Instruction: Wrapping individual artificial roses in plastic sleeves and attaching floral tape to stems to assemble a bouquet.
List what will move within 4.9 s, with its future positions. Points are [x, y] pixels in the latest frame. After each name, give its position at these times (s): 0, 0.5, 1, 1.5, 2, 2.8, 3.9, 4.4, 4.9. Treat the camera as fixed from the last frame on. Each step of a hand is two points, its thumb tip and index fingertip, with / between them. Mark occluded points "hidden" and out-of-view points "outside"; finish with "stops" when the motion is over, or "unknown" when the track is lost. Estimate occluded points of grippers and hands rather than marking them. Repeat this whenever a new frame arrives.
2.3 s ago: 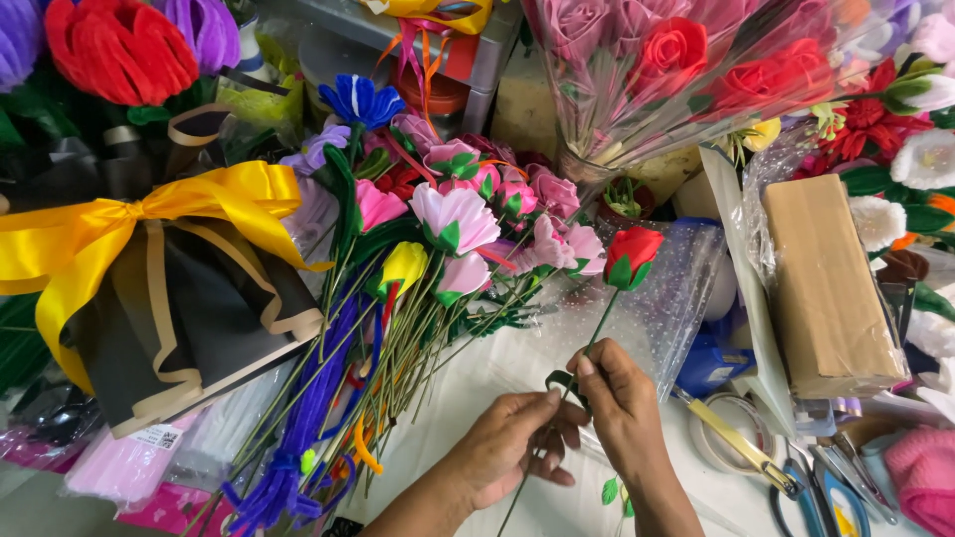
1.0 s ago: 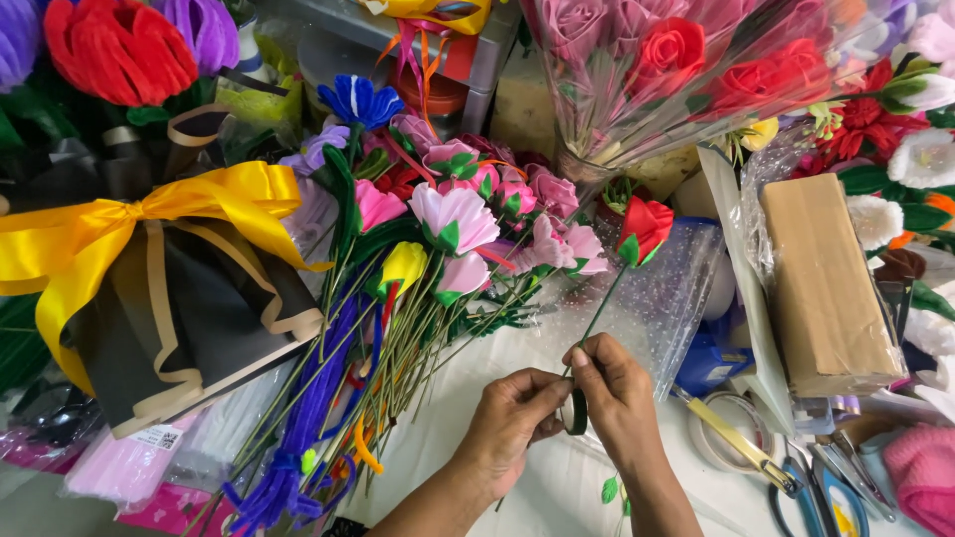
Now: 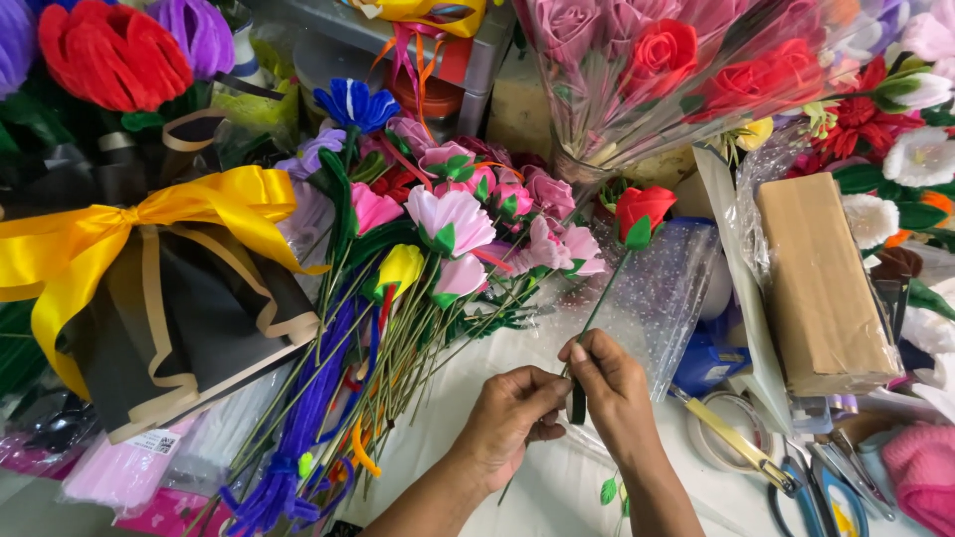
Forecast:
red artificial rose on a green stem: [579, 337] [576, 336] [580, 337] [579, 331] [580, 328] [544, 336] [534, 331] [532, 344] [527, 345]
roll of green floral tape: [576, 401] [569, 403] [565, 400] [567, 402] [554, 396] [558, 404] [584, 399] [590, 372] [590, 372]
left hand: [568, 382]/[564, 396] [562, 381]/[560, 394] [557, 381]/[553, 387] [555, 379]/[564, 396] [551, 392]/[560, 402] [531, 373]/[542, 391] [523, 355]/[531, 333] [526, 365]/[535, 345] [520, 368]/[528, 351]
right hand: [574, 347]/[565, 366] [568, 346]/[560, 364] [570, 351]/[561, 369] [566, 356]/[555, 370] [564, 358]/[556, 379] [557, 369]/[559, 388] [591, 386]/[589, 395] [674, 467]/[661, 455] [630, 508]/[616, 469]

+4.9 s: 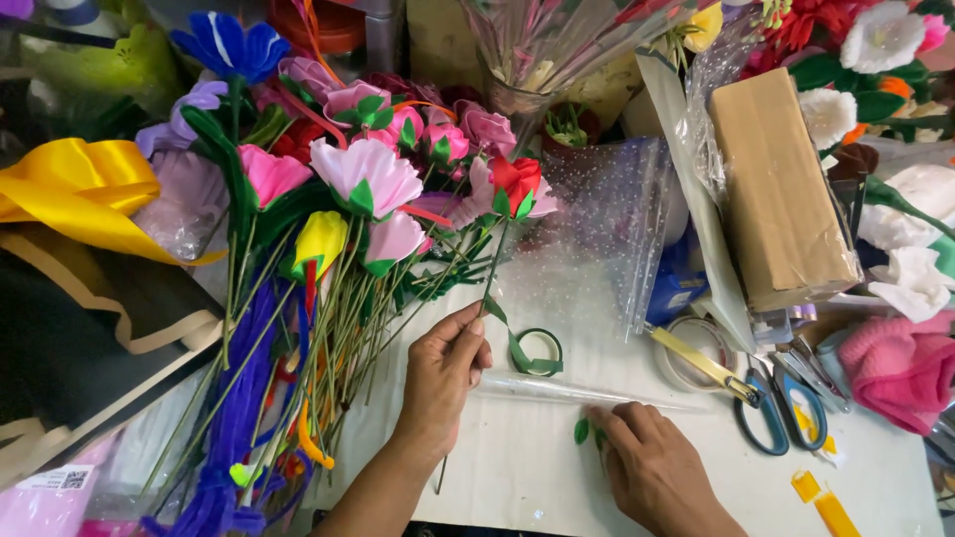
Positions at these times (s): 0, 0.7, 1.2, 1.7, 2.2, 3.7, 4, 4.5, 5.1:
red artificial rose on a green stem: [485, 301] [479, 298] [480, 298] [480, 299] [479, 299] [490, 308] [491, 305] [495, 304] [507, 310]
small green artificial leaf: [582, 431] [582, 431] [582, 431] [582, 431] [577, 384] [524, 333] [497, 328] [506, 333] [511, 344]
clear plastic cone sleeve: [564, 392] [567, 373] [568, 374] [568, 374] [560, 346] [505, 416] stops
left hand: [480, 327]/[488, 306] [474, 325]/[482, 304] [476, 324]/[484, 303] [478, 323]/[486, 304] [476, 321]/[485, 302] [486, 326]/[495, 306] [488, 325]/[499, 306] [492, 328]/[500, 304] [500, 333]/[507, 307]
right hand: [607, 443]/[591, 409] [619, 430]/[619, 415] [623, 435]/[609, 422] [618, 432]/[610, 417] [595, 401]/[586, 368] [522, 339]/[516, 335] [504, 335]/[500, 334] [530, 325]/[518, 327] [518, 336]/[527, 350]

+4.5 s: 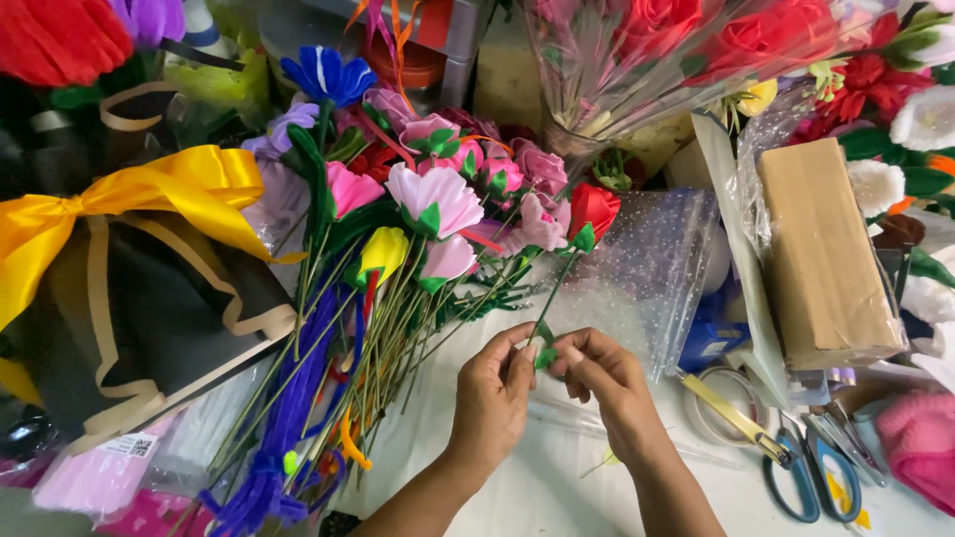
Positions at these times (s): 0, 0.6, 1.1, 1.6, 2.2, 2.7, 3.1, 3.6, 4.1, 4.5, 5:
red artificial rose on a green stem: [534, 330] [546, 336] [537, 330] [549, 337] [556, 339] [555, 337] [558, 336] [550, 331] [547, 334] [557, 337] [558, 341]
small green artificial leaf: [546, 358] [549, 369] [550, 364] [552, 347] [557, 349] [556, 347] [558, 349] [564, 338] [562, 337] [566, 335] [572, 338]
left hand: [529, 352]/[538, 330] [538, 358]/[546, 334] [530, 354]/[538, 332] [537, 364]/[548, 335] [548, 371]/[554, 336] [540, 367]/[552, 335] [545, 364]/[553, 336] [543, 360]/[555, 346] [544, 356]/[552, 343] [544, 361]/[558, 348] [548, 362]/[560, 349]
right hand: [568, 353]/[554, 355] [554, 363]/[561, 377] [560, 355]/[574, 381] [576, 326]/[590, 351] [579, 329]/[590, 347] [583, 328]/[593, 346] [575, 330]/[581, 350] [585, 335]/[554, 325] [560, 354]/[565, 357] [567, 351]/[575, 359] [568, 348]/[575, 360]

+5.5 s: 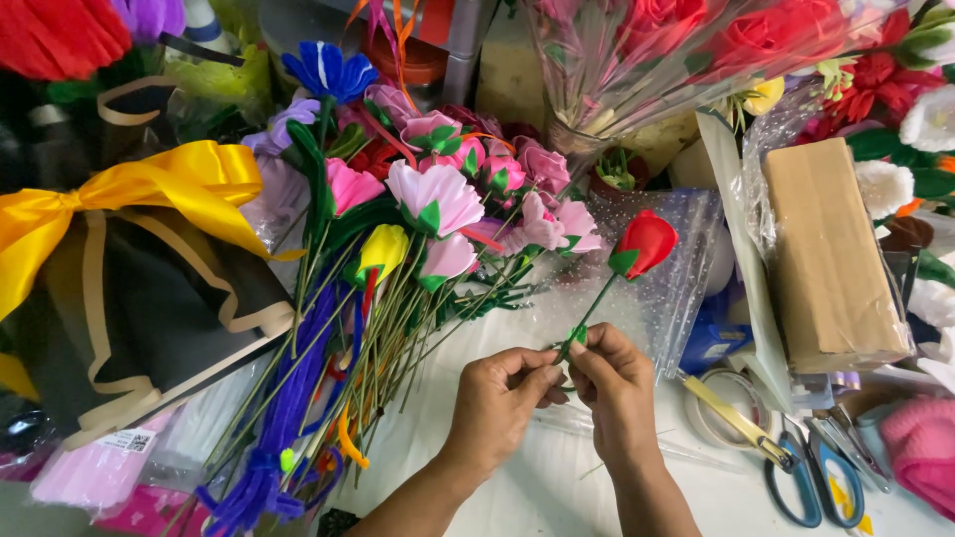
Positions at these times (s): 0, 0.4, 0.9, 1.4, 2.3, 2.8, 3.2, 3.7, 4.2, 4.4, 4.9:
small green artificial leaf: [579, 336] [567, 342] [572, 347] [576, 346] [582, 353] [585, 359] [587, 351] [581, 351] [571, 344] [566, 339] [583, 342]
left hand: [557, 369]/[562, 360] [561, 378]/[556, 375] [557, 378]/[565, 377] [558, 369]/[571, 372] [553, 362]/[573, 367] [556, 367]/[573, 371] [556, 360]/[579, 372] [560, 362]/[570, 375] [553, 351]/[569, 369] [549, 348]/[561, 367] [559, 358]/[561, 370]
right hand: [573, 346]/[580, 359] [573, 351]/[579, 366] [578, 363]/[571, 367] [568, 362]/[568, 372] [578, 359]/[577, 335] [579, 366]/[575, 353] [586, 355]/[584, 353] [584, 354]/[581, 352] [580, 359]/[580, 363] [576, 361]/[574, 366] [580, 367]/[578, 372]

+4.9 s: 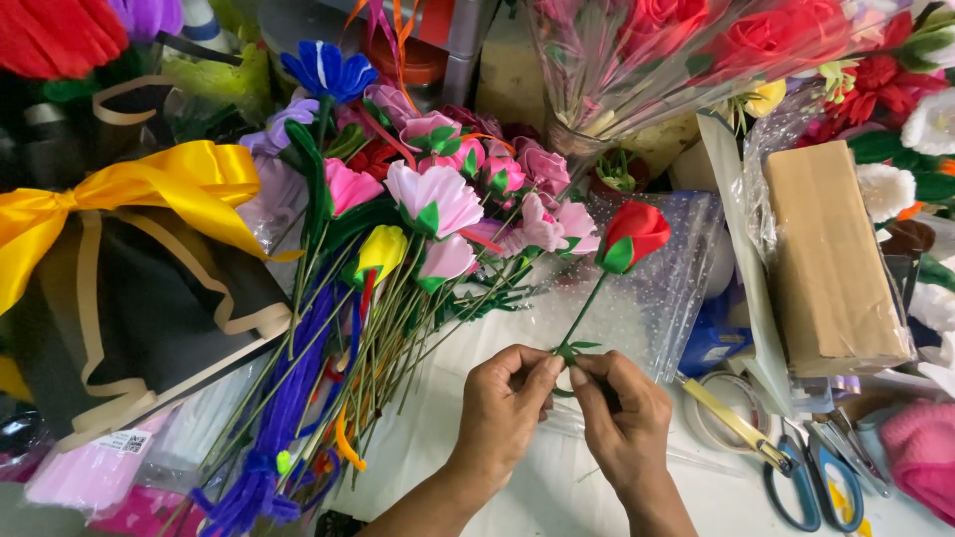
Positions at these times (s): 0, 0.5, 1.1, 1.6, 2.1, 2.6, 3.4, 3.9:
red artificial rose on a green stem: [563, 346] [567, 351] [575, 354] [580, 358] [576, 358] [577, 359] [576, 359] [591, 347]
small green artificial leaf: [583, 345] [578, 339] [569, 339] [598, 352] [575, 331] [595, 344] [596, 344] [608, 331]
left hand: [559, 361]/[561, 372] [566, 373]/[559, 382] [570, 385]/[560, 382] [576, 385]/[579, 409] [571, 387]/[578, 396] [565, 384]/[573, 389] [576, 390]/[562, 393] [560, 412]/[581, 432]

